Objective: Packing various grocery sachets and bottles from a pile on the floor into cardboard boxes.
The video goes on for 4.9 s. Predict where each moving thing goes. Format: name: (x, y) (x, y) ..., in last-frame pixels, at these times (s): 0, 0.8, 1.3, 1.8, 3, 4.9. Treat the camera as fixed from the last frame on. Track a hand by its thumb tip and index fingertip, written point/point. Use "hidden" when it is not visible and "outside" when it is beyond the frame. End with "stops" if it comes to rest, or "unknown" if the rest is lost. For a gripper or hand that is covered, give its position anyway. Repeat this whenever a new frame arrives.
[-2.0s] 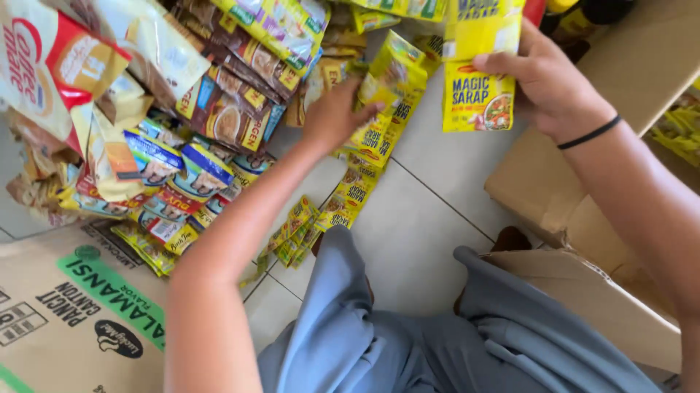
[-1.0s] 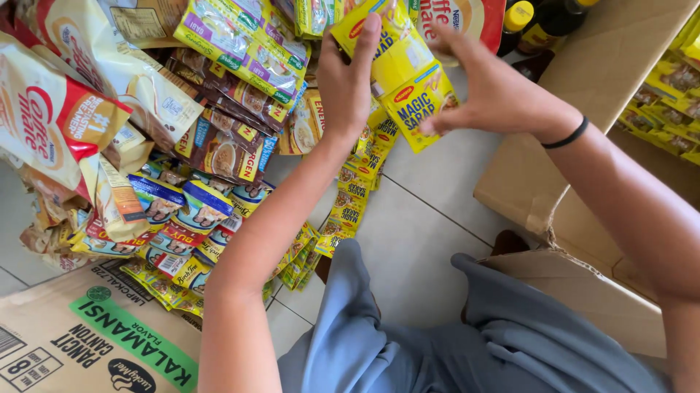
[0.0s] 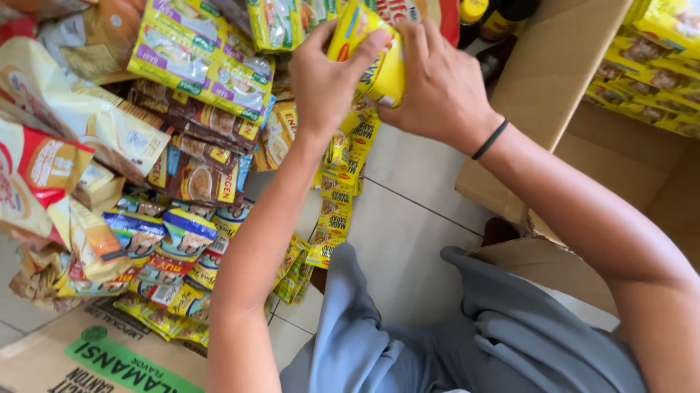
yellow Magic Sarap sachet bundle: (370, 55) outside outside outside outside hidden
yellow Magic Sarap sachet bundle: (341, 147) (341, 147) (341, 147) (341, 147) (341, 147) (330, 115)
left hand: (383, 35)/(364, 31) outside unknown
right hand: (380, 103)/(404, 21) outside outside outside outside (465, 4)/outside

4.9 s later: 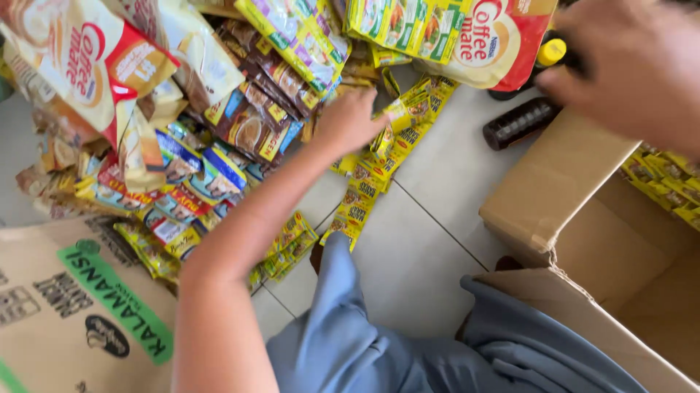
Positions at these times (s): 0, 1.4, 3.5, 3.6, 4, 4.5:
yellow Magic Sarap sachet bundle: (394, 122) (425, 78) (428, 56) (435, 54) (457, 71) (453, 88)
left hand: (392, 117)/(371, 95) (394, 69)/(399, 71) (396, 63)/(387, 61) (394, 63)/(389, 57) (399, 41)/(419, 24) (466, 84)/(473, 97)
right hand: (562, 54)/(581, 11) (453, 91)/(443, 69) unknown

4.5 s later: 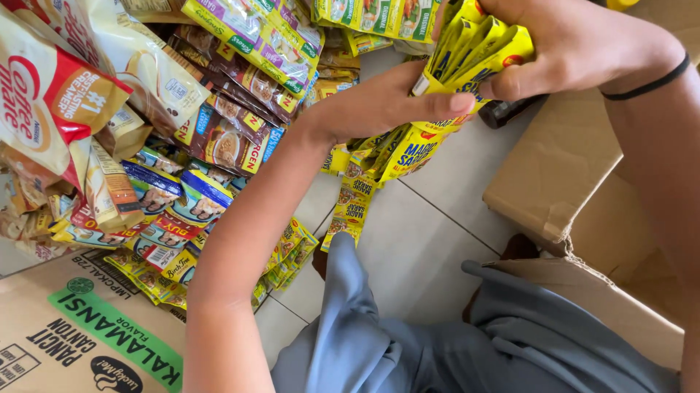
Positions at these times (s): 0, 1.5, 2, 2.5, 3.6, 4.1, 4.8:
yellow Magic Sarap sachet bundle: (446, 96) (603, 179) (518, 136) (535, 136) (540, 151) (552, 151) (552, 151)
left hand: (468, 112)/(472, 111) (639, 131)/(659, 75) (626, 133)/(631, 84) (635, 133)/(641, 81) (619, 146)/(642, 78) (594, 67)/(587, 38) outside
right hand: (489, 94)/(460, 51) (692, 158)/(636, 154) (567, 124)/(554, 126) (566, 145)/(570, 139) (546, 161)/(577, 112) (588, 162)/(609, 139) outside

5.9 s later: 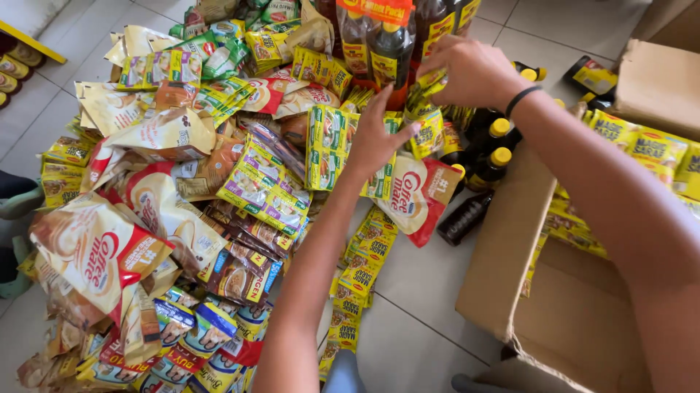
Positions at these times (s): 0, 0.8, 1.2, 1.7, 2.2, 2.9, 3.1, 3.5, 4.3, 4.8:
yellow Magic Sarap sachet bundle: (427, 115) (413, 208) (443, 230) (437, 228) (447, 236) (449, 235) (424, 201) (422, 191) (415, 205) (425, 211)
left hand: (416, 128)/(387, 86) (412, 181)/(411, 164) (461, 230)/(450, 187) (442, 220)/(435, 187) (460, 243)/(459, 214) (458, 246)/(452, 207) (434, 205)/(423, 176) (421, 190)/(375, 148) (415, 199)/(390, 184) (412, 221)/(389, 175)
right hand: (434, 104)/(419, 77) (428, 228)/(427, 177) (440, 214)/(449, 165) (449, 198)/(464, 164) (438, 178)/(457, 194) (455, 156)/(467, 167) (440, 229)/(440, 191) (433, 240)/(443, 183) (416, 235)/(429, 181) (441, 228)/(436, 187)

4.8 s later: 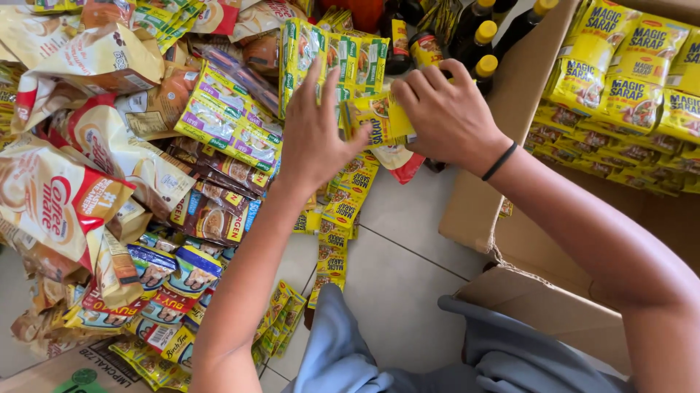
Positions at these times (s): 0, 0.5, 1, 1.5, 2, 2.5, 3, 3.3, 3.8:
yellow Magic Sarap sachet bundle: (388, 118) (380, 117) (374, 129) (368, 134) (389, 116) (414, 112) (408, 113) (400, 122) (405, 135)
left hand: (374, 129)/(344, 72) (348, 110)/(355, 84) (361, 151)/(346, 98) (371, 156)/(349, 108) (388, 147)/(364, 90) (391, 154)/(360, 77) (374, 115)/(372, 93) (379, 114)/(377, 98) (381, 121)/(387, 101)
right hand: (408, 137)/(400, 86) (380, 145)/(404, 94) (394, 158)/(400, 99) (376, 161)/(371, 99) (382, 108)/(401, 82) (449, 84)/(442, 72) (447, 93)/(438, 77) (414, 154)/(413, 88) (409, 170)/(414, 97)

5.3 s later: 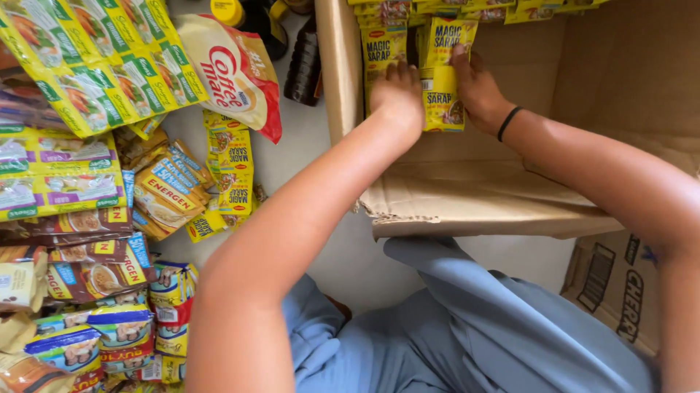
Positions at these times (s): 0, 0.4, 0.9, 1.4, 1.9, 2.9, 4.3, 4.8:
yellow Magic Sarap sachet bundle: (384, 57) (389, 47) (381, 57) (381, 58) (390, 34) hidden hidden hidden
yellow Magic Sarap sachet bundle: (443, 74) (440, 70) (432, 74) (437, 80) (442, 83) (409, 140) stops
left hand: (413, 101)/(414, 68) (417, 120)/(420, 46) (406, 126)/(413, 39) (396, 108)/(408, 51) (402, 66)/(406, 35) (158, 127)/(137, 111) unknown
right hand: (456, 50)/(442, 55) (453, 44)/(448, 52) (451, 109)/(452, 65) (452, 124)/(449, 49) (450, 132)/(451, 48) (187, 47)/(200, 22) unknown

